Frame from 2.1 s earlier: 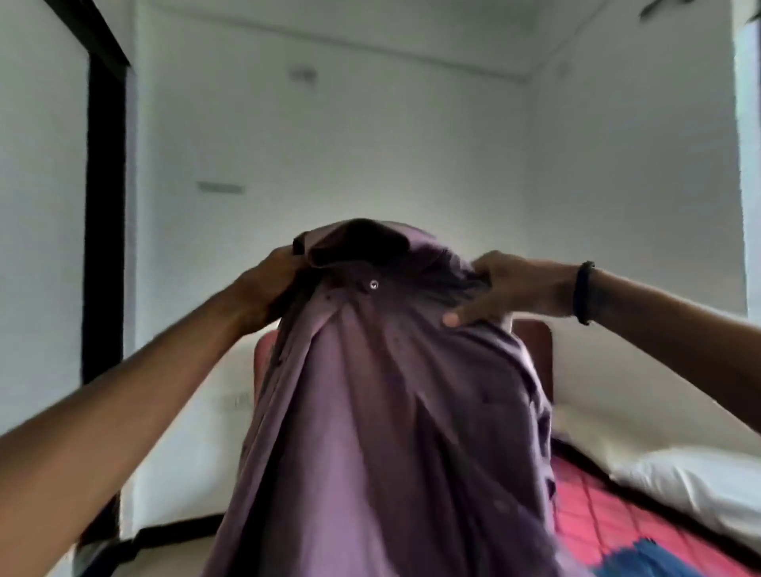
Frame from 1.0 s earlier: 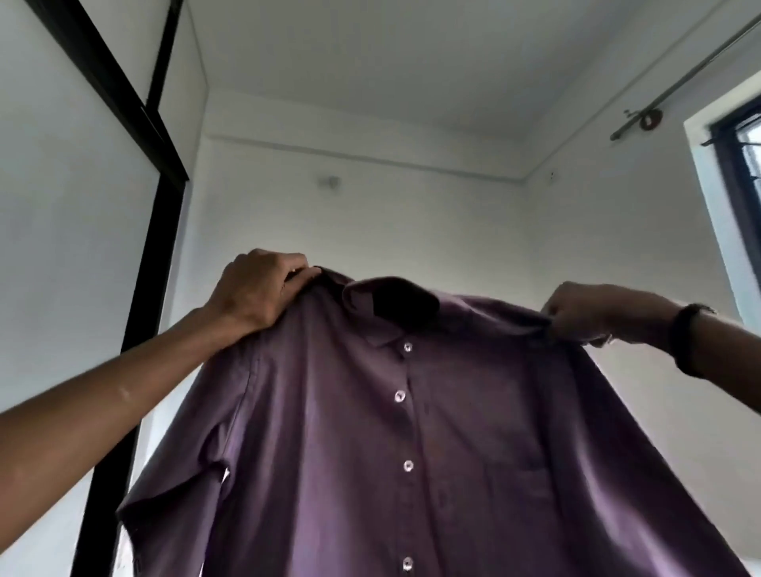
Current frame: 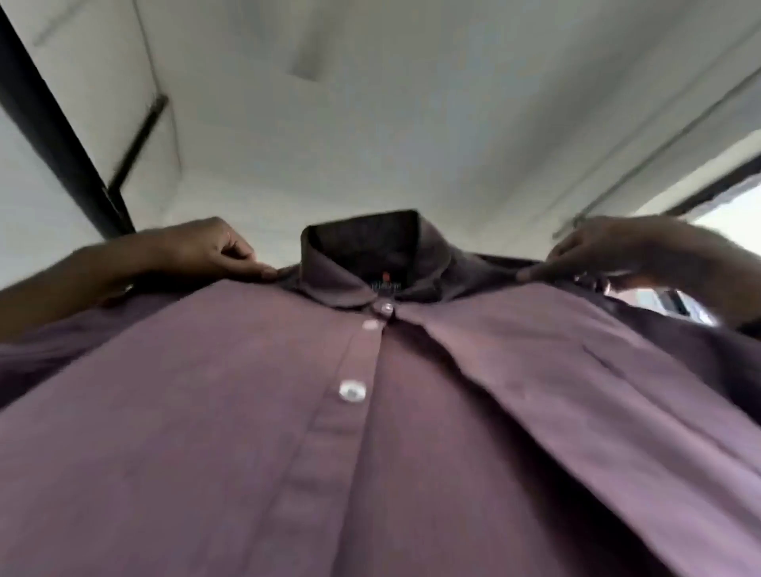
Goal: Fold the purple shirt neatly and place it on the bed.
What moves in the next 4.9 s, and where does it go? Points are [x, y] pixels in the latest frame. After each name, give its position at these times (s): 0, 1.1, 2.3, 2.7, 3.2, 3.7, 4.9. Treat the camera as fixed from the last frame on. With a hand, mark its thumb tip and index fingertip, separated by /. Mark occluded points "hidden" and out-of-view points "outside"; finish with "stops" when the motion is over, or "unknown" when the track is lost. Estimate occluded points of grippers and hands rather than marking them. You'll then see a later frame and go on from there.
purple button-up shirt: [380, 440] outside outside outside outside outside outside
left hand: [285, 275]/[236, 292] outside outside outside outside outside outside
right hand: [517, 284]/[552, 296] outside outside outside outside outside outside

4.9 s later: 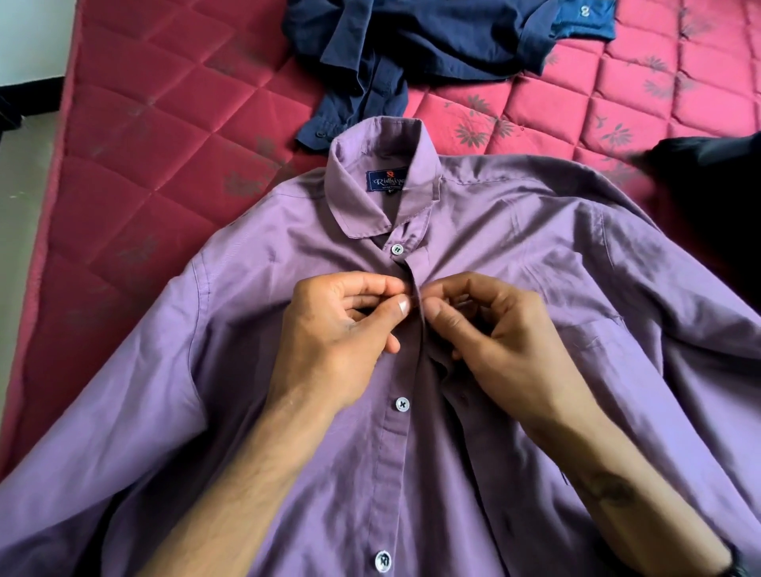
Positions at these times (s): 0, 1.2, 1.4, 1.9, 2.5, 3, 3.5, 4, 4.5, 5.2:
purple button-up shirt: [419, 434] [420, 444] [417, 464] [422, 573] outside outside outside outside outside outside
left hand: [402, 290]/[403, 289] [405, 296]/[387, 271] [400, 297]/[386, 298] outside/[402, 543] outside outside [407, 530]/[422, 472] [398, 485]/[409, 478] [407, 490]/[408, 492] [409, 479]/[415, 476]
right hand: [428, 307]/[420, 308] [431, 301]/[426, 311] [432, 305]/[426, 311] outside/[482, 574] outside outside outside/[453, 530] [410, 533]/[449, 488] [431, 542]/[449, 495] [461, 483]/[464, 499]

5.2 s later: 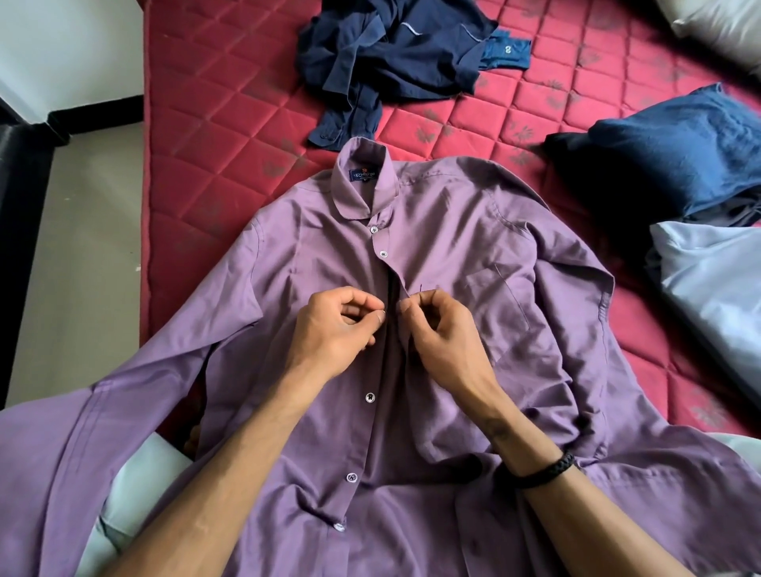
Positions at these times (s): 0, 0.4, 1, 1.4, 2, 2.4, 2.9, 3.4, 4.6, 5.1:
purple button-up shirt: [386, 375] [387, 378] [388, 376] [387, 375] [387, 377] [388, 377] [387, 379] [385, 396] [393, 396] [394, 396]
left hand: [379, 313]/[381, 308] [383, 314]/[390, 307] [380, 311]/[381, 303] [388, 298]/[380, 301] [373, 307]/[373, 301] [379, 311]/[378, 287] [376, 295]/[364, 278] [373, 403]/[376, 395] [386, 393]/[385, 390] [386, 392]/[385, 388]
right hand: [403, 303]/[406, 315] [394, 318]/[402, 319] [395, 314]/[391, 319] [388, 317]/[381, 316] [389, 316]/[384, 312] [397, 313]/[394, 321] [399, 322]/[392, 312] [395, 413]/[399, 391] [406, 403]/[399, 394] [404, 395]/[399, 397]

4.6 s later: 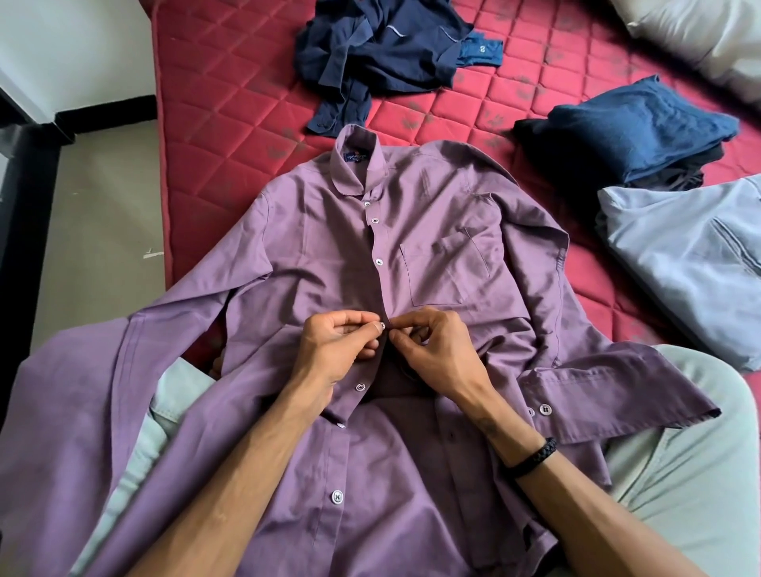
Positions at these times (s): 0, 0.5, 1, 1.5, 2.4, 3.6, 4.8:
purple button-up shirt: [384, 327] [384, 326] [382, 325] [382, 324] [390, 313] stops
left hand: [378, 325]/[377, 322] [378, 324]/[377, 322] [374, 318]/[372, 317] [376, 315]/[374, 315] [384, 249]/[376, 243] [376, 310]/[380, 303] [380, 307]/[381, 301]
right hand: [395, 332]/[389, 325] [393, 324]/[389, 327] [381, 330]/[392, 329] [377, 330]/[389, 332] [402, 256]/[398, 268] [398, 305]/[408, 307] [395, 301]/[390, 306]

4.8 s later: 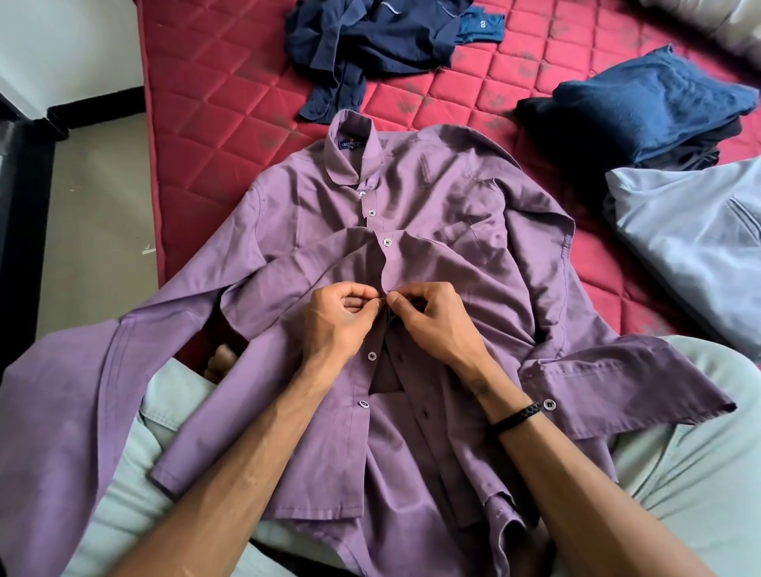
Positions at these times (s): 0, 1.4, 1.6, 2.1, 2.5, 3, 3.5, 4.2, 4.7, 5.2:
left hand: [378, 302]/[378, 295] [379, 291]/[380, 279] [386, 291]/[383, 275] [372, 366]/[377, 357] [380, 359]/[378, 357] [380, 365]/[365, 341] [376, 361]/[356, 341] [371, 352]/[362, 338] [383, 343]/[375, 347] [380, 338]/[365, 331]
right hand: [392, 295]/[388, 300] [396, 293]/[397, 309] [400, 293]/[400, 306] [392, 370]/[403, 354] [400, 362]/[395, 362] [392, 358]/[390, 359] [391, 353]/[388, 363] [381, 368]/[391, 368] [373, 361]/[388, 362] [389, 353]/[388, 351]

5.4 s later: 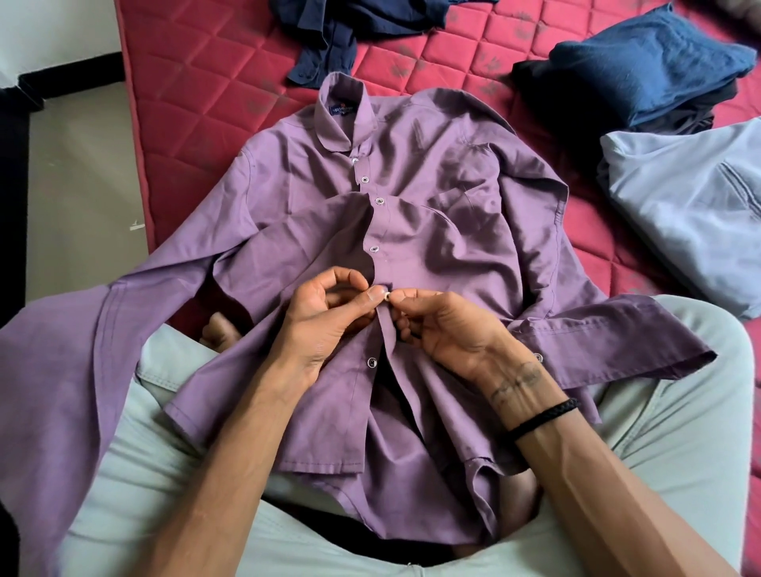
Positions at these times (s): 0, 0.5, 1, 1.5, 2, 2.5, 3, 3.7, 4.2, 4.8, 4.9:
purple button-up shirt: [377, 268] [370, 276] [374, 279] [376, 278] [376, 277] [376, 275] [376, 277] [374, 281] [374, 281] [372, 286] [373, 280]
left hand: [383, 292]/[367, 285] [362, 305]/[353, 303] [362, 377]/[365, 372] [373, 364]/[375, 359] [370, 363]/[375, 359] [374, 361]/[376, 357] [374, 349]/[373, 348] [364, 348]/[340, 344] [370, 374]/[365, 349] [358, 343]/[367, 317] [332, 231]/[333, 217]
right hand: [392, 307]/[388, 304] [365, 347]/[395, 344] [392, 373]/[396, 366] [380, 365]/[390, 368] [382, 366]/[388, 365] [386, 358]/[384, 361] [378, 358]/[384, 362] [380, 357]/[382, 366] [385, 373]/[383, 379] [390, 351]/[388, 345] [398, 269]/[395, 261]

